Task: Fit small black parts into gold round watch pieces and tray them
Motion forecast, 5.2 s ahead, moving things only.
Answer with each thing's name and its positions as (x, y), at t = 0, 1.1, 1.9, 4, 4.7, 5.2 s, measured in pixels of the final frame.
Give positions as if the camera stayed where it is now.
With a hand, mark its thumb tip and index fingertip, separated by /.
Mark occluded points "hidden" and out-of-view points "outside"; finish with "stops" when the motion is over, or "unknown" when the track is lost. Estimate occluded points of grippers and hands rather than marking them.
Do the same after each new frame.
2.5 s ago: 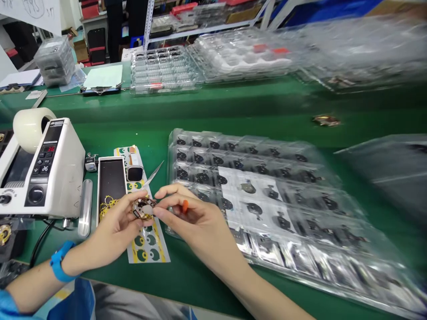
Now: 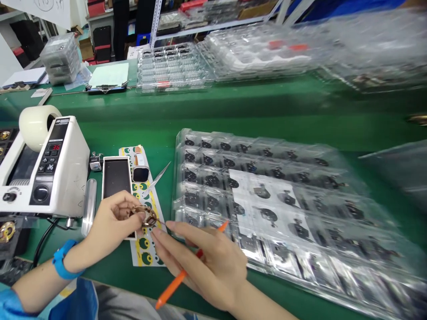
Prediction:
orange plastic pry stick: (193, 264) (180, 238) (187, 250) hidden (175, 218) (171, 218)
gold round watch case: (143, 216) (143, 220) (144, 227) hidden (153, 226) (153, 224)
left hand: (150, 215)/(141, 215) (148, 224)/(153, 213) (154, 232)/(144, 227) (81, 239)/(78, 262) (144, 225)/(138, 247) (144, 222)/(136, 242)
right hand: (159, 229)/(153, 232) (156, 219)/(150, 220) (155, 226)/(157, 240) unknown

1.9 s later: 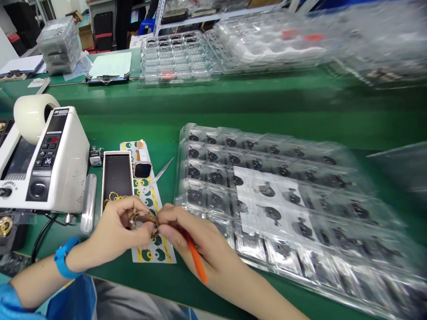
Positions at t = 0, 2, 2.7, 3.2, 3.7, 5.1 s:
orange plastic pry stick: (192, 249) hidden (181, 216) (177, 216) (185, 218) hidden
gold round watch case: (144, 222) hidden (154, 222) (154, 220) (156, 221) hidden
left hand: (157, 230)/(147, 224) (81, 239)/(77, 264) (147, 223)/(140, 245) (146, 219)/(137, 240) (135, 211)/(141, 215) outside/(7, 251)

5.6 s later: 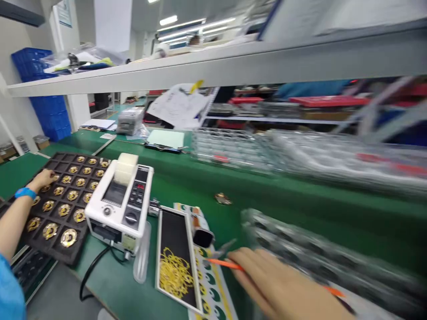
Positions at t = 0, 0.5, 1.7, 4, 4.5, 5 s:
orange plastic pry stick: (274, 276) (332, 293) outside (360, 295) (354, 297) (349, 299)
gold round watch case: (46, 186) hidden (209, 252) hidden hidden (217, 272)
right hand: (230, 261)/(227, 264) (317, 278)/(273, 276) outside/(245, 314) (334, 305)/(285, 283) unknown

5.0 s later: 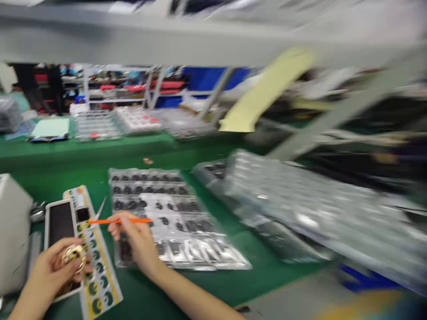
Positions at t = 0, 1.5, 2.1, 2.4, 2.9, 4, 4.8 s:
orange plastic pry stick: (120, 221) (111, 257) (103, 258) (110, 276) (100, 293) (200, 198) (98, 270)
gold round watch case: (73, 258) (84, 255) (88, 259) (83, 248) (57, 242) (56, 244) (77, 253)
left hand: (85, 261)/(80, 247) (91, 267)/(89, 242) (88, 271)/(93, 240) (82, 261)/(86, 234) (68, 244)/(61, 230) (65, 244)/(59, 229) (88, 271)/(88, 271)
right hand: (120, 216)/(107, 226) (93, 250)/(88, 251) (95, 246)/(92, 253) (96, 262)/(97, 276) (79, 292)/(79, 299) (195, 199)/(192, 203) (87, 260)/(79, 272)

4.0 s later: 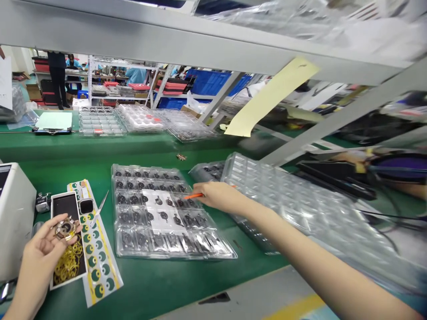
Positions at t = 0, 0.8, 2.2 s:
orange plastic pry stick: (199, 195) (106, 254) (121, 225)
gold round watch case: (66, 229) (85, 239) (94, 233)
left hand: (75, 230)/(67, 216) (95, 255)/(96, 255) (90, 244)/(94, 220)
right hand: (194, 195)/(191, 199) (95, 245)/(88, 256) (99, 232)/(101, 239)

